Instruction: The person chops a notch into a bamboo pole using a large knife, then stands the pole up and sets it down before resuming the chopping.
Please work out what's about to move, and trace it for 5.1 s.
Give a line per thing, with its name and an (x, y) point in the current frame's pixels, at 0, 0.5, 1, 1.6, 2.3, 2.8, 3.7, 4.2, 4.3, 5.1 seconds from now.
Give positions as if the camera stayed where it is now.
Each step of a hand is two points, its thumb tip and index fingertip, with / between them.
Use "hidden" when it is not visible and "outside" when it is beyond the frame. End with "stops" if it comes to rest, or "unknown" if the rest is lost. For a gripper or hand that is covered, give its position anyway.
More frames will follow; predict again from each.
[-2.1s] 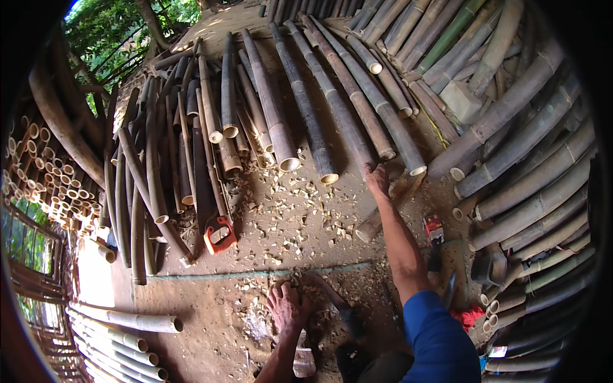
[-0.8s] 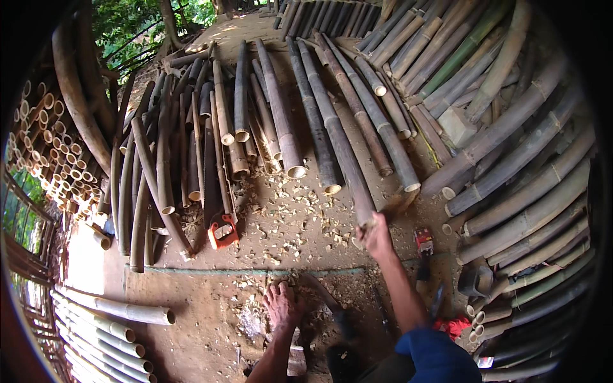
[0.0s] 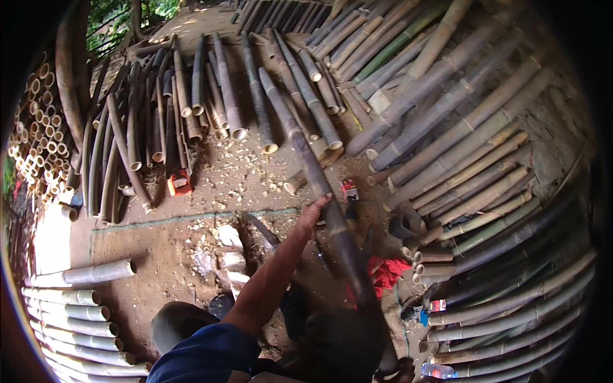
long dark bamboo pole: (325, 196) (333, 202) (376, 105) (319, 79) (246, 36) outside outside outside outside (200, 72)
left hand: (326, 196)/(327, 204) (362, 262)/(358, 265) (427, 171)/(407, 147) (374, 153)/(336, 89) (286, 171)/(270, 131) (293, 172)/(250, 126) (308, 157)/(289, 122) (295, 154)/(263, 131) (295, 155)/(263, 135) (262, 145)/(242, 122)
right hand: (381, 368)/(398, 356) (361, 378)/(387, 365) (312, 300)/(330, 271) (266, 239)/(269, 204) (205, 48)/outside (209, 68)/(278, 1) (270, 89)/(293, 57) (251, 79)/(316, 59) (248, 83)/(315, 64) (280, 262)/(290, 243)

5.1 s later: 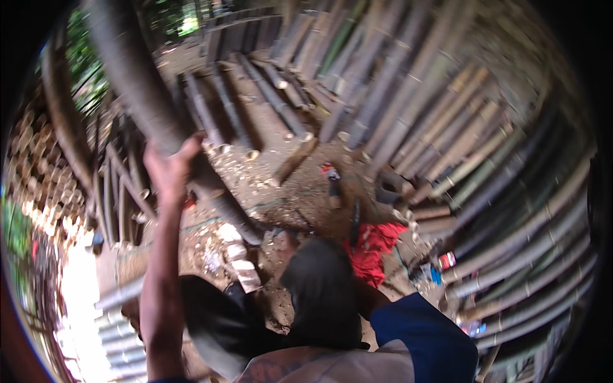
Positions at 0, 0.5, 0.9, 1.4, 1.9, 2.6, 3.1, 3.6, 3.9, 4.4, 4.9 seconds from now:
long dark bamboo pole: (153, 107) (141, 197) (121, 228) (145, 268) (156, 292) (161, 278) (166, 287) stops
large knife with dark handle: (273, 236) (273, 236) (273, 236) (273, 236) (273, 236) (240, 221) (265, 226) (249, 228) (240, 229) (222, 229) (229, 235)
left hand: (198, 138)/(187, 129) (95, 160)/(96, 146) (78, 209)/(88, 191) (150, 250)/(163, 244) (156, 286)/(160, 282) (205, 267)/(188, 245) (192, 294)/(186, 272) (192, 288)/(187, 274) (201, 263)/(190, 255) (190, 291)/(187, 279) (191, 288)/(188, 276)
right hand: (272, 248)/(277, 229) (259, 251)/(259, 217) (296, 237)/(291, 218) (335, 226)/(336, 199) (318, 231)/(307, 212) (253, 234)/(249, 224) (287, 240)/(286, 224) (270, 248)/(269, 235) (263, 249)/(258, 235) (250, 243)/(245, 228) (252, 247)/(255, 236)

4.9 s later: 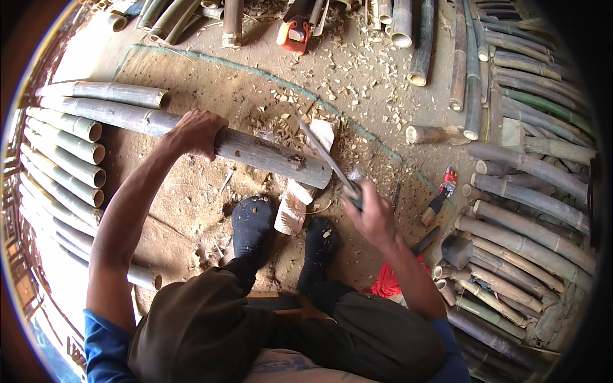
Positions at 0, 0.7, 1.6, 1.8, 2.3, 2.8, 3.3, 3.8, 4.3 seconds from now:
large knife with dark handle: (331, 163) (317, 153) (338, 174) (318, 162) (325, 151) (347, 156) (348, 163) (342, 165) (327, 161)
left hand: (209, 157)/(216, 139) (207, 159)/(215, 139) (214, 149)/(220, 138) (212, 150)/(220, 137) (230, 153)/(225, 110) (154, 142)/(198, 121) (138, 195)/(220, 132) (214, 154)/(217, 102) (191, 161)/(197, 139)
right hand: (340, 199)/(355, 189) (337, 199)/(353, 184) (349, 203)/(360, 186) (341, 203)/(355, 190) (345, 201)/(355, 188) (351, 205)/(355, 200) (355, 209)/(359, 201) (350, 211)/(356, 200) (350, 205)/(360, 181)

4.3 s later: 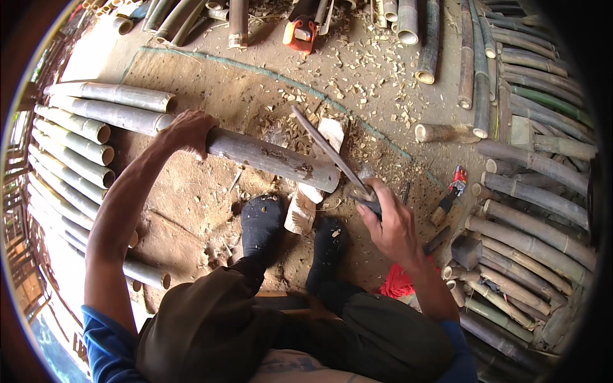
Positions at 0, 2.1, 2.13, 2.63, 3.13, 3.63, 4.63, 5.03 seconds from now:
large knife with dark handle: (338, 161) (346, 172) (348, 175) (358, 171) (342, 171) (324, 152) (339, 149) (334, 159)
left hand: (202, 160)/(208, 138) (207, 153)/(215, 133) (207, 154)/(215, 133) (217, 159)/(224, 141) (217, 154)/(226, 138) (214, 154)/(222, 136) (220, 164)/(229, 142) (220, 158)/(227, 140)
right hand: (361, 206)/(372, 182) (367, 204)/(376, 194) (366, 204)/(373, 195) (367, 218)/(370, 203) (356, 202)/(365, 190) (354, 204)/(364, 186) (356, 195)/(369, 181) (360, 208)/(371, 191)

